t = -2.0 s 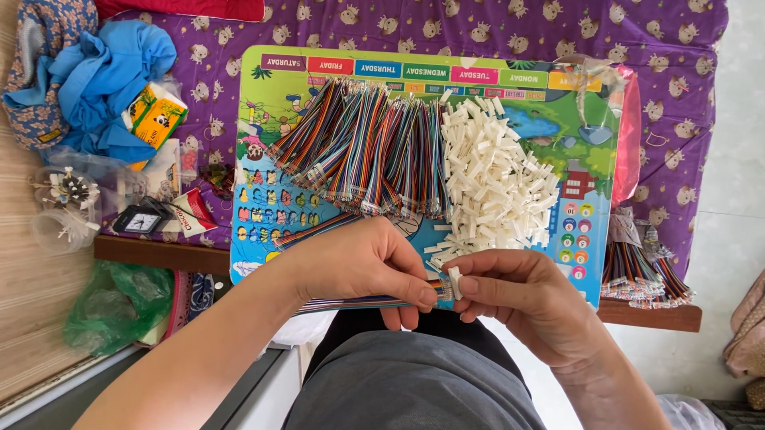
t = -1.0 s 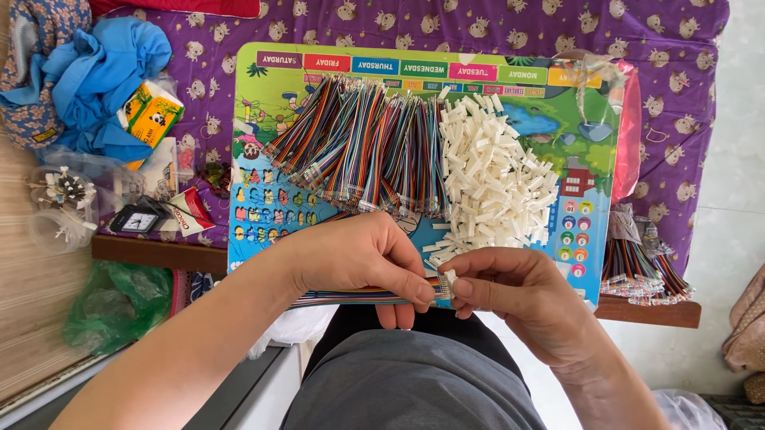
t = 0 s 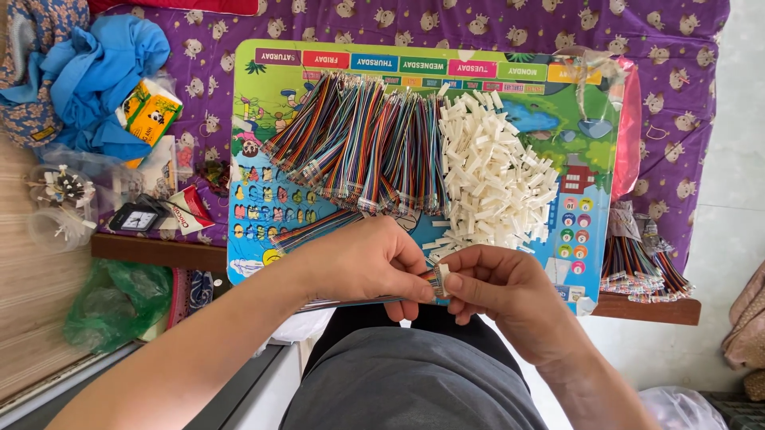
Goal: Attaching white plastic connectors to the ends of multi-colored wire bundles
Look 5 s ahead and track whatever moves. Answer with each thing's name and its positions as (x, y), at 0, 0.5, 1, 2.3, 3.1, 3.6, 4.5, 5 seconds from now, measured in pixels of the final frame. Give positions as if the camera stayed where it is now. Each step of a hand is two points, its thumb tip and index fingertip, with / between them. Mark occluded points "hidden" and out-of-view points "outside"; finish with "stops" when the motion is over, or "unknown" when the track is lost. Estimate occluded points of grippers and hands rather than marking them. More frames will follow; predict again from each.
multi-colored wire bundle: (356, 300) (422, 281) (420, 262) (346, 249) (346, 249) (346, 249) (346, 249) hidden
white plastic connector: (443, 278) (438, 278) (446, 262) (381, 240) (381, 240) hidden hidden hidden
multi-colored wire bundle: hidden hidden hidden hidden (316, 93) (438, 136) (398, 222) (390, 289)
handful of white plastic connectors: hidden hidden hidden (500, 189) (500, 184) (468, 241) (480, 286) (481, 245)
left hand: (434, 298)/(415, 309) (423, 289)/(410, 312) (430, 275)/(401, 286) (344, 219)/(347, 214) (275, 100)/(281, 93) (428, 232)/(420, 173) (383, 156)/(402, 149) (445, 243)/(442, 268)
right hand: (447, 284)/(440, 270) (438, 287)/(435, 277) (446, 269)/(447, 261) (472, 188)/(479, 186) (503, 159)/(491, 145) (426, 228)/(418, 232) (434, 298)/(422, 298) (440, 220)/(430, 218)

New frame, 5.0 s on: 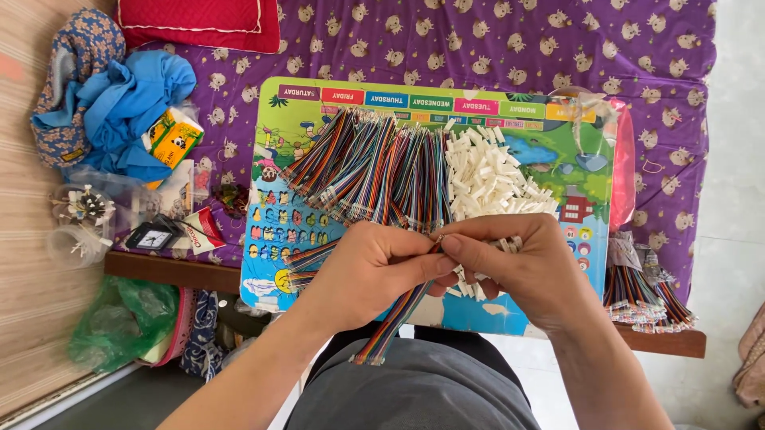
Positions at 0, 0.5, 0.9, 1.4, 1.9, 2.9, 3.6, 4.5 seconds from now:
multi-colored wire bundle: (400, 305) (402, 316) (397, 312) (392, 316) (393, 312) (385, 290) (380, 299) (365, 309)
handful of white plastic connectors: (484, 265) (487, 266) (486, 265) (488, 269) (493, 275) (481, 280) (474, 285) (490, 287)
left hand: (452, 262)/(448, 285) (448, 274)/(456, 281) (448, 273)/(452, 283) (447, 282)/(448, 288) (449, 275)/(453, 286) (427, 265)/(435, 272) (428, 275)/(433, 289) (430, 298)/(425, 312)
right hand: (447, 242)/(437, 240) (446, 245)/(443, 253) (446, 238)/(445, 256) (436, 253)/(432, 251) (451, 246)/(440, 252) (464, 257)/(439, 236) (453, 280)/(437, 253) (452, 296)/(442, 281)

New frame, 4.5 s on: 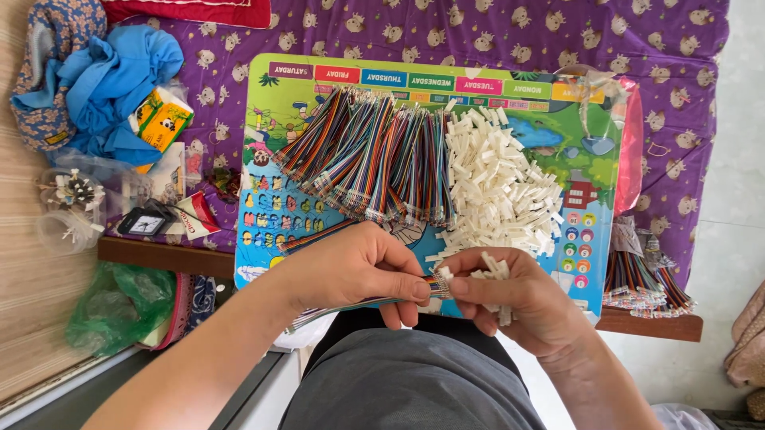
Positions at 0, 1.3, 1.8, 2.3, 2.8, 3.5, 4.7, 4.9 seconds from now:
multi-colored wire bundle: (362, 305) (365, 297) (363, 295) (419, 286) (426, 280) (373, 290) (364, 307) (422, 290)
left hand: (431, 293)/(426, 307) (433, 296)/(415, 313) (428, 295)/(415, 310) (425, 296)/(407, 313) (429, 288)/(413, 308) (425, 267)/(438, 270) (424, 272)/(413, 296) (435, 281)/(428, 291)
right hand: (454, 289)/(443, 273) (458, 287)/(449, 275) (452, 290)/(446, 277) (449, 292)/(443, 283) (439, 279)/(439, 276) (454, 277)/(452, 271) stops

